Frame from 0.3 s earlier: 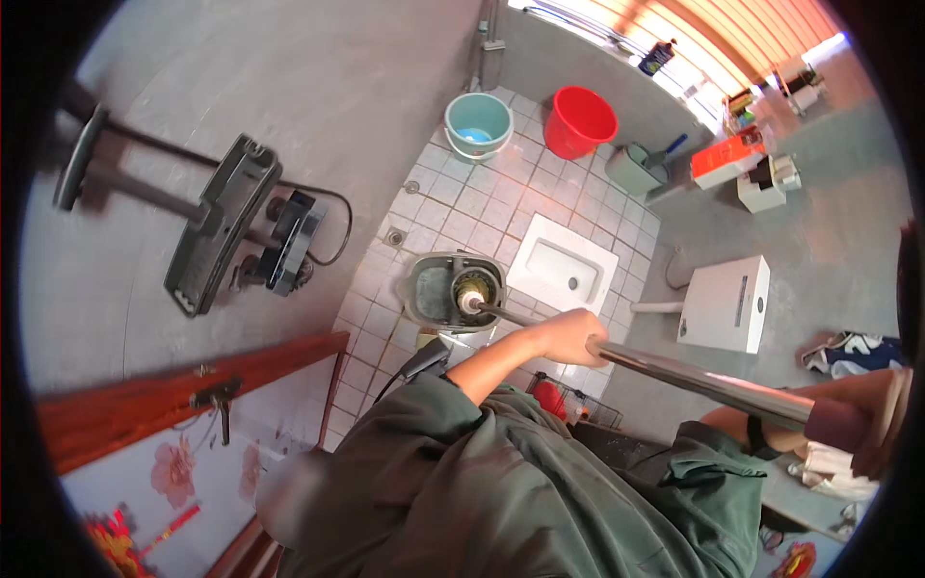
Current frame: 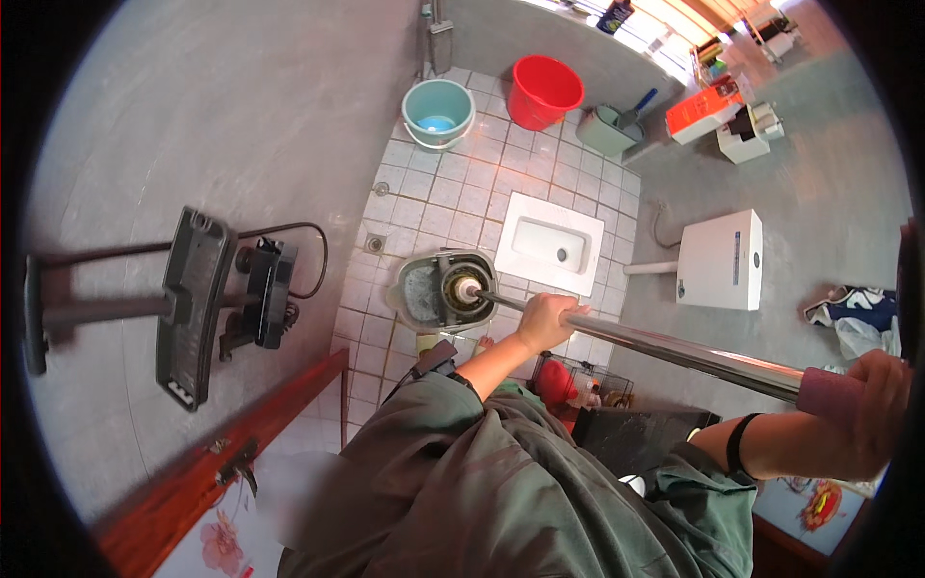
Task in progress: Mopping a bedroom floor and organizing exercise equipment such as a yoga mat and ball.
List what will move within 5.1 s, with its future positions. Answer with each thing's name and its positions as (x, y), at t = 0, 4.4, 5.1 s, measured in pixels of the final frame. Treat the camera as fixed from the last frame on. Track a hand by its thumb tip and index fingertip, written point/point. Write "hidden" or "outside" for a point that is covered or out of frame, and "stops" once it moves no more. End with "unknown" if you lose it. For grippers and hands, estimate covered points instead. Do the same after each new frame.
mop with pink grip: (593, 327) (553, 281) (574, 228)
left hand: (588, 310)/(563, 318) (542, 308)/(533, 305) (425, 376)/(407, 363)

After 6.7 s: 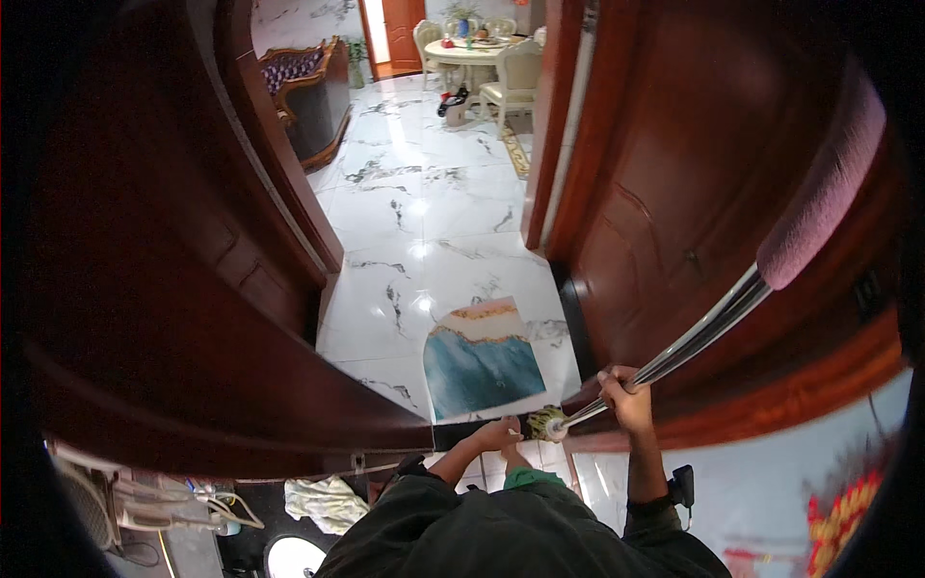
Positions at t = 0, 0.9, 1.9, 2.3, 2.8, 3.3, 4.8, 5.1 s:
mop with pink grip: (650, 371) (542, 155) (473, 75) (453, 58) (429, 43) (415, 30) (397, 26) (393, 21)
left hand: (521, 438)/(517, 434) (378, 252)/(372, 257) (361, 179)/(360, 189) (363, 110)/(360, 115) (350, 138)/(349, 143) (368, 70)/(367, 73) (387, 28)/(387, 28) (391, 15)/(393, 16)
right hand: (600, 375)/(609, 394) (517, 169)/(526, 174) (459, 85)/(463, 86) (443, 65)/(447, 65) (419, 49)/(422, 50) (406, 35)/(409, 35) (392, 29)/(394, 29) (392, 31)/(392, 33)

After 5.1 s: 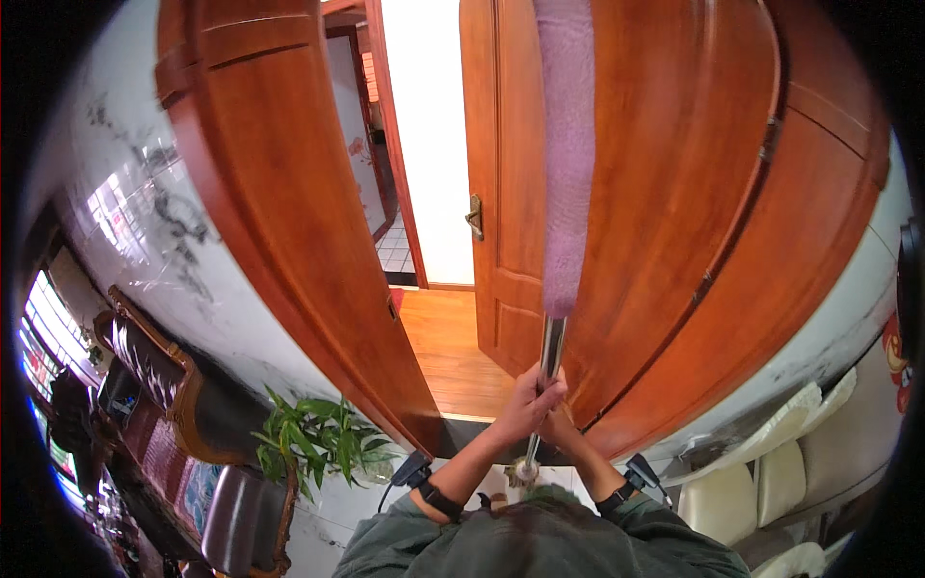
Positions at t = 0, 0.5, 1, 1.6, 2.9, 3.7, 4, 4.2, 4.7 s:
mop with pink grip: (549, 368) (465, 229) (417, 195) (351, 198) (210, 223) (191, 228) (195, 241) (200, 248) (212, 264)
arched wooden door: (600, 224) (561, 149) (538, 173) (520, 185) hidden hidden hidden hidden hidden
golden bead curtain strands: hidden hidden (262, 122) (262, 122) (262, 122) (262, 122) (198, 152) (198, 145) (201, 139)
left hand: (563, 384)/(569, 379) (478, 222)/(478, 239) (422, 185)/(423, 198) (358, 190)/(361, 201) (211, 218)/(216, 223) (192, 222)/(195, 228) (196, 236)/(200, 241) (202, 243)/(206, 249) (215, 259)/(218, 265)
right hand: (527, 419)/(525, 418) (542, 234)/(546, 226) (571, 230)/(566, 231) (518, 228)/(523, 230) (355, 225)/(362, 227) (234, 160)/(232, 157) (218, 159)/(216, 152) stops

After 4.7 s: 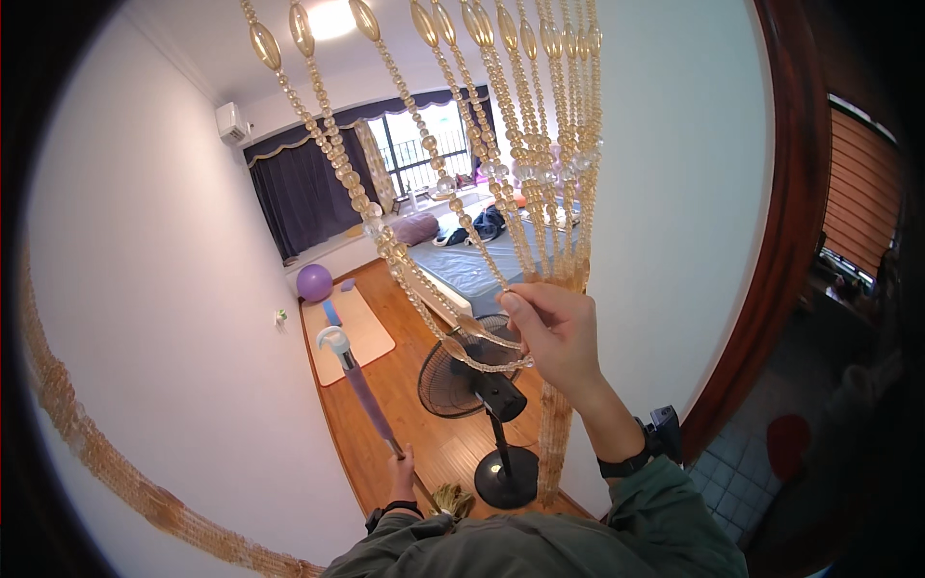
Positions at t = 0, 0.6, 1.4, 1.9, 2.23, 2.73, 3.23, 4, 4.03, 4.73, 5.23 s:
mop with pink grip: (397, 451) (395, 458) (404, 450) (403, 442) (397, 438) (385, 440) (385, 452) (289, 354) (288, 353) (329, 328) (341, 334)
golden bead curtain strands: (402, 224) (416, 208) (383, 227) (430, 222) (458, 239) (475, 238) (475, 238) hidden hidden hidden hidden
left hand: (409, 444)/(411, 458) (408, 450)/(408, 465) (415, 444)/(414, 457) (416, 438)/(414, 448) (411, 436)/(408, 445) (401, 436)/(397, 445) (397, 448)/(397, 458) (293, 345)/(297, 360) (292, 342)/(296, 358) (334, 324)/(333, 330) (350, 331)/(347, 338)
right hand: (509, 303)/(506, 296) (504, 311)/(494, 278) (506, 327)/(513, 294) (473, 336)/(478, 313) (510, 349)/(514, 315) (625, 400)/(604, 370) (400, 438)/(403, 436) (459, 354)/(458, 356) (462, 354)/(462, 356) (392, 305)/(391, 307) (382, 279)/(383, 280)

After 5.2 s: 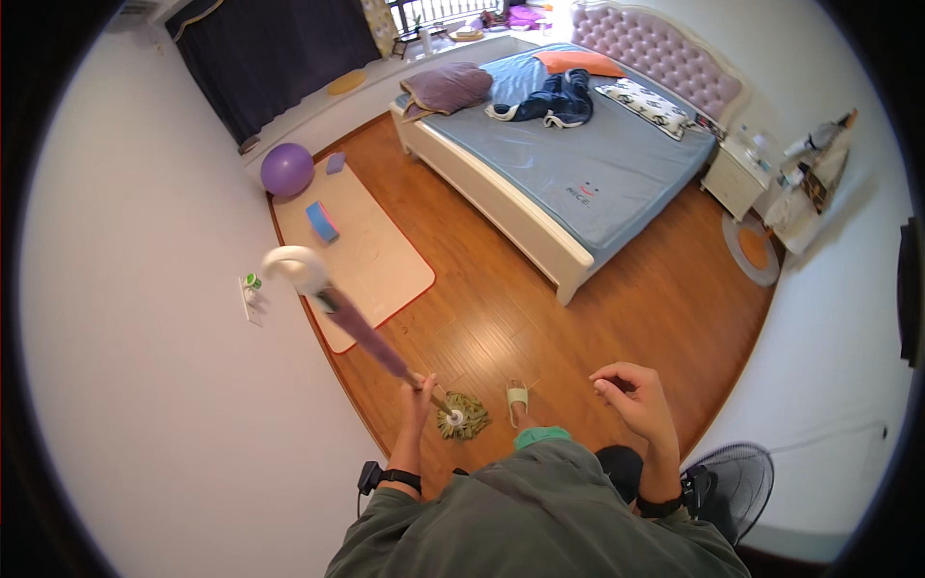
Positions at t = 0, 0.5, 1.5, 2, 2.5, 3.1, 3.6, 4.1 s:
mop with pink grip: (415, 383) (367, 301) (319, 72) (309, 52) (334, 44) (373, 15) outside (439, 6)
left hand: (432, 375)/(429, 389) (379, 287)/(382, 305) (325, 66)/(329, 74) (315, 48)/(318, 54) (343, 43)/(341, 46) (385, 35)/(381, 38) (344, 54)/(343, 55) (367, 15)/(367, 15)
right hand: (601, 382)/(598, 378) (544, 178)/(543, 181) (445, 57)/(446, 58) (414, 43)/(417, 45) (392, 20)/(394, 19) outside outside outside/(451, 1)

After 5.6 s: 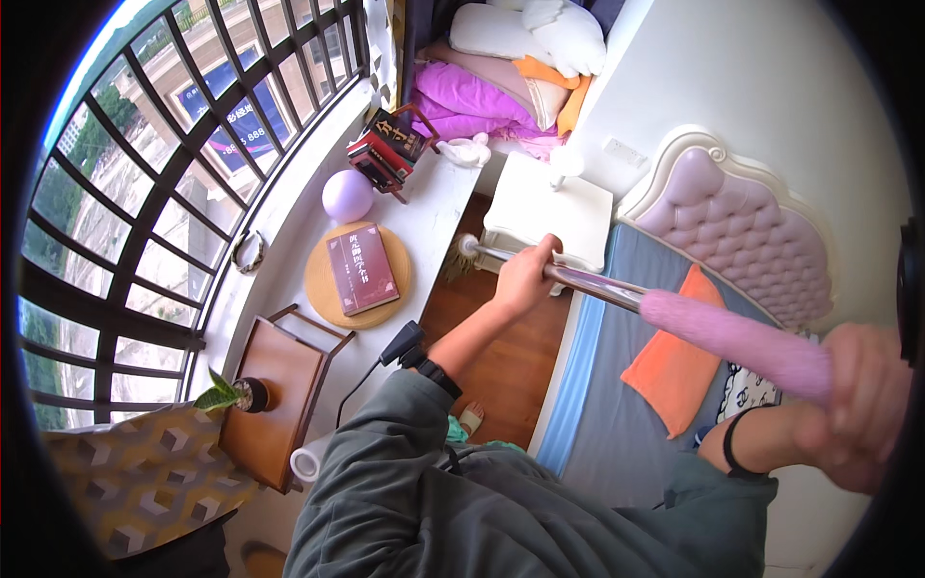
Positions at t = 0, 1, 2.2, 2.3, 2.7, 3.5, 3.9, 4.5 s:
mop with pink grip: (564, 273) (511, 227) (556, 475) (546, 451) (535, 406) outside (536, 450) outside
left hand: (553, 271)/(555, 252) (524, 260)/(509, 259) (536, 490)/(539, 488) (521, 460)/(525, 460) (494, 391)/(504, 398) outside (506, 433)/(510, 433) outside

